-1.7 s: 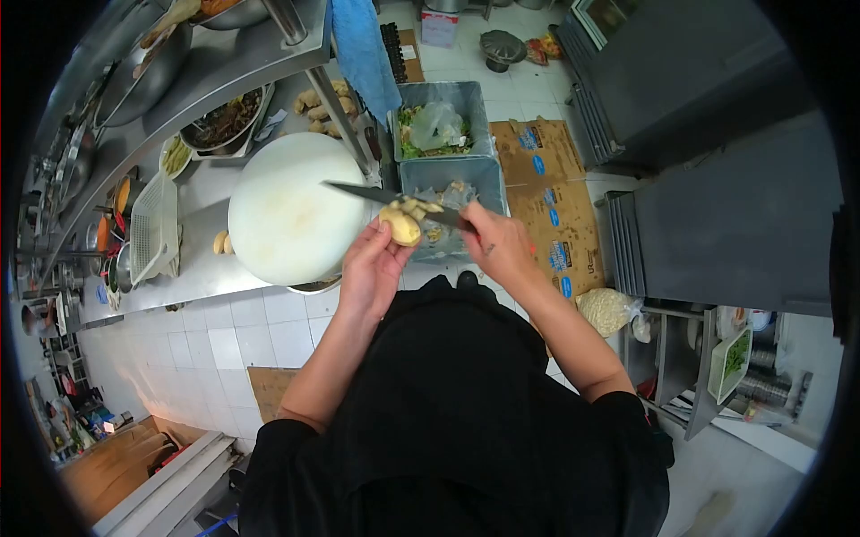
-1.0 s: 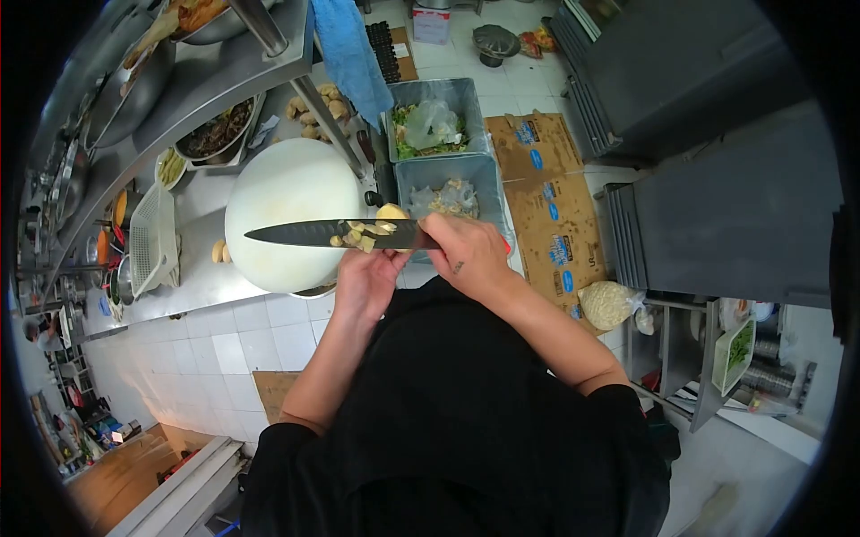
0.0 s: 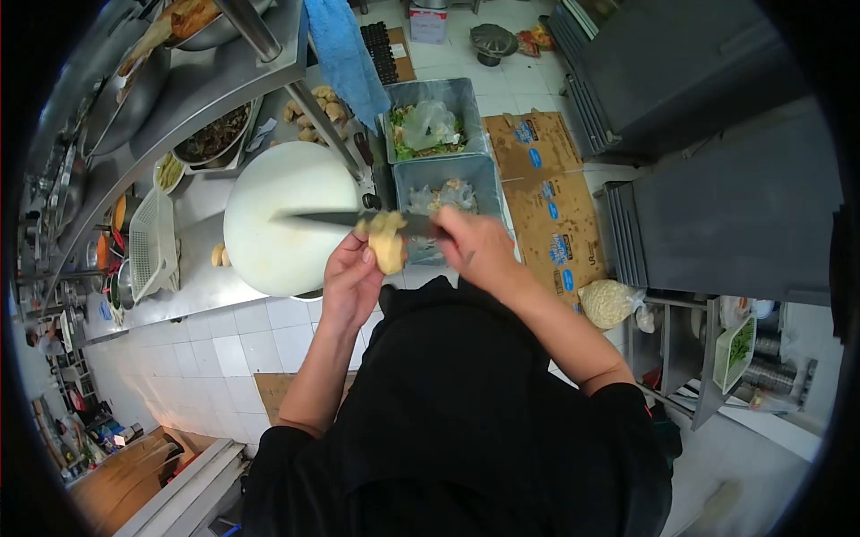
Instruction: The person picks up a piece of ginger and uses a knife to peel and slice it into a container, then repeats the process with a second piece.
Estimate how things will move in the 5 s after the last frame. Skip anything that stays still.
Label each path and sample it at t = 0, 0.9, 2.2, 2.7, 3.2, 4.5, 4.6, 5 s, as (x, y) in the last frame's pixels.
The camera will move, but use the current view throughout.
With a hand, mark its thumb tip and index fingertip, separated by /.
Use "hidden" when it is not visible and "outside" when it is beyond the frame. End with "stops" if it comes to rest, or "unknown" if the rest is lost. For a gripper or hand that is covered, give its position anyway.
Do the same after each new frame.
chef's knife with red handle: (383, 223) (373, 254) (373, 243) (398, 210) (367, 259) (410, 197) (414, 198) (371, 253)
piece of ginger: (387, 247) (385, 230) (377, 235) (377, 250) (376, 230) (375, 246) (375, 240) (379, 218)
left hand: (368, 249)/(380, 222) (360, 231)/(375, 220) (354, 242)/(370, 223) (358, 254)/(369, 226) (354, 238)/(376, 225) (353, 250)/(363, 214) (354, 244)/(365, 212) (356, 225)/(373, 214)
right hand: (442, 239)/(446, 227) (435, 255)/(432, 246) (436, 243)/(440, 237) (450, 230)/(452, 222) (423, 257)/(421, 249) (454, 226)/(454, 218) (460, 225)/(461, 218) (426, 250)/(423, 242)

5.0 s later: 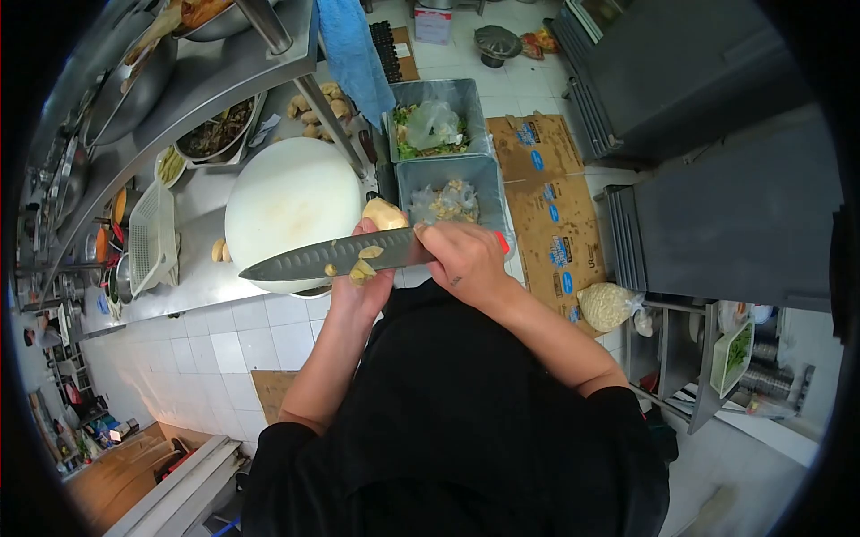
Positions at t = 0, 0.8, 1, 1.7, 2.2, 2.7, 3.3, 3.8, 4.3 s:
chef's knife with red handle: (376, 251) (375, 244) (406, 214) (372, 245) (428, 196) (384, 243) (432, 199) (405, 222) (466, 194)
piece of ginger: (384, 216) (382, 214) (386, 234) (385, 216) (385, 227) (398, 216) (392, 230) stops
left hand: (361, 223)/(379, 212) (359, 229)/(377, 211) (361, 227)/(378, 209) (365, 239)/(379, 217) (364, 226)/(389, 212) (371, 221)/(393, 214) (370, 226)/(393, 219) (377, 230)/(392, 217) (373, 223)/(398, 215)
right hand: (432, 249)/(430, 241) (436, 242)/(436, 228) (455, 234)/(456, 222) (437, 245)/(428, 223) (468, 226)/(473, 217) (448, 251)/(441, 235) (476, 224)/(477, 217) (464, 238)/(465, 227) (499, 220)/(501, 213)

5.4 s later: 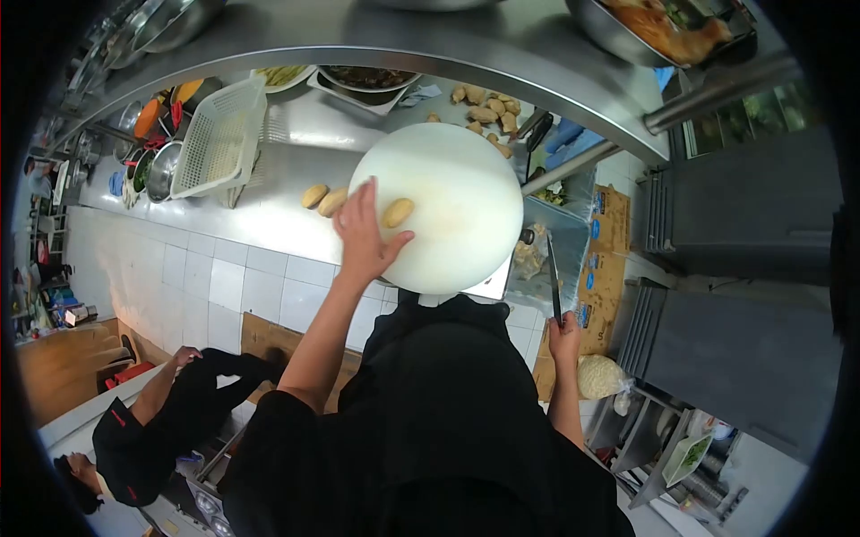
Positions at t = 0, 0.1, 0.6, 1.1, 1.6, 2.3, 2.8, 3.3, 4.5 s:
chef's knife with red handle: (555, 285) (550, 284) (548, 286) (578, 281) (620, 313) (621, 309) (573, 297) (579, 301) (577, 284)
piece of ginger: (396, 212) (403, 214) (313, 177) stops
piece of ginger: (433, 118) (433, 118) (433, 118) (433, 118) hidden hidden hidden (446, 115) (583, 271)
left hand: (410, 235)/(375, 185) (408, 230)/(395, 190) (313, 176)/(312, 160) (500, 259)/(505, 238) (617, 284)/(631, 246) (533, 221)/(531, 221) (442, 117)/(428, 111) (436, 102)/(452, 98) (575, 279)/(577, 277)
right hand: (552, 318)/(559, 323) (548, 319)/(555, 324) (545, 320)/(552, 323) (572, 315)/(592, 309) (615, 343)/(626, 342) (616, 348)/(624, 346) (563, 343)/(574, 341) (570, 340)/(580, 337) (600, 309)/(614, 299)

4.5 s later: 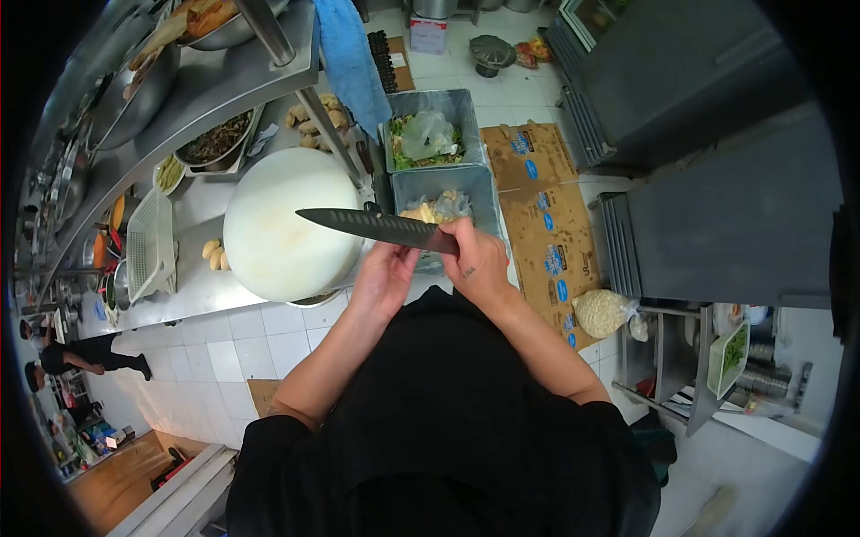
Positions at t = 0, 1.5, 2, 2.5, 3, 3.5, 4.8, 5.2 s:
chef's knife with red handle: (396, 231) (383, 232) (380, 236) (430, 208) (428, 214) (380, 269) (384, 248) (428, 208)
piece of ginger: (419, 215) (396, 215) (395, 228) (403, 243) (405, 231) (397, 233) (397, 234) (393, 243)
left hand: (394, 228)/(404, 224) (384, 228)/(387, 212) (376, 237)/(383, 221) (382, 242)/(396, 227) (385, 231)/(400, 217) (373, 239)/(384, 229) (377, 244)/(389, 231) (375, 244)/(392, 230)
right hand: (450, 244)/(451, 226) (438, 243)/(440, 231) (439, 245)/(441, 233) (462, 236)/(462, 227) (465, 238)/(468, 229) (449, 264)/(441, 248) (445, 254)/(443, 243) (469, 238)/(471, 227)

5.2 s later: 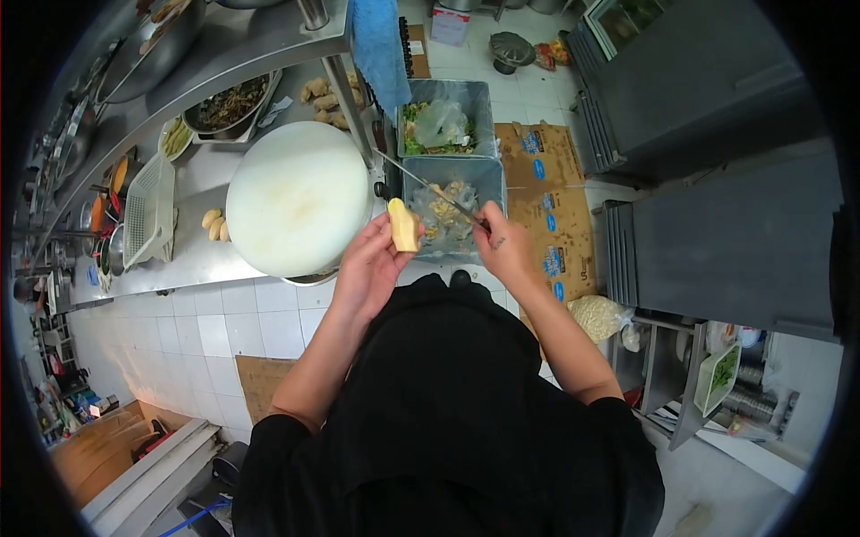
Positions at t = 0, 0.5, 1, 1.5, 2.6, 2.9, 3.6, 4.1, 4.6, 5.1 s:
chef's knife with red handle: (441, 195) (386, 258) (384, 252) (390, 237) (396, 236) (454, 191) (394, 248) (386, 246) (390, 251) (404, 242)
piece of ginger: (403, 226) (401, 216) (400, 217) (403, 212) (412, 224) (410, 231) (413, 210) (402, 212) (407, 214) (410, 213)
left hand: (386, 224)/(404, 212) (381, 215)/(404, 207) (381, 219)/(402, 213) (389, 220)/(397, 209) (395, 239)/(400, 218) (392, 228)/(409, 216) (395, 208)/(415, 205) (382, 216)/(399, 206) (383, 216)/(403, 211) (391, 221)/(406, 210)
right hand: (479, 229)/(482, 218) (451, 255)/(441, 239) (451, 253)/(441, 234) (455, 245)/(451, 232) (461, 244)/(458, 229) (489, 229)/(491, 221) (460, 253)/(452, 235) (452, 251)/(446, 234) (459, 254)/(450, 235) (467, 248)/(462, 231)

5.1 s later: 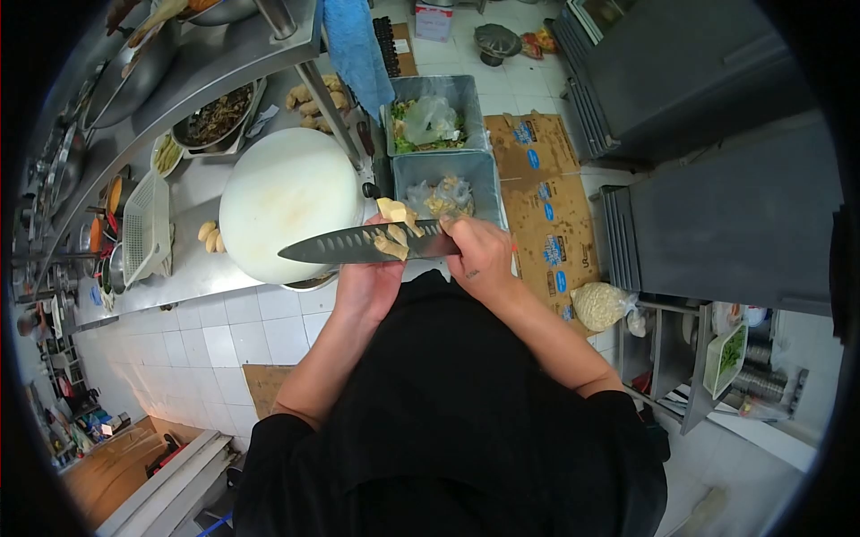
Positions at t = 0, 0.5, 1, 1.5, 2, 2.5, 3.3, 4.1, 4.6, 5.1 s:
chef's knife with red handle: (392, 242) (396, 214) (423, 199) (428, 198) (415, 207) (398, 226) (377, 243) (407, 203) (424, 185) (428, 188)
piece of ginger: (395, 212) (404, 221) (400, 228) (397, 235) (400, 233) (407, 205) (389, 211) (398, 217) (398, 217) (397, 225)
left hand: (376, 222)/(392, 209) (388, 225)/(398, 207) (381, 225)/(398, 212) (379, 232)/(393, 216) (385, 236)/(388, 216) (385, 204)/(411, 195) (370, 214)/(383, 203) (380, 213)/(389, 198) (378, 211)/(395, 204) (375, 217)/(396, 206)
right hand: (456, 243)/(449, 226) (449, 230)/(449, 218) (458, 226)/(458, 216) (469, 229)/(469, 218) (462, 234)/(465, 223) (460, 237)/(460, 222) (445, 248)/(435, 227) (457, 225)/(458, 215) (464, 211)/(464, 203) (465, 216)/(469, 208)

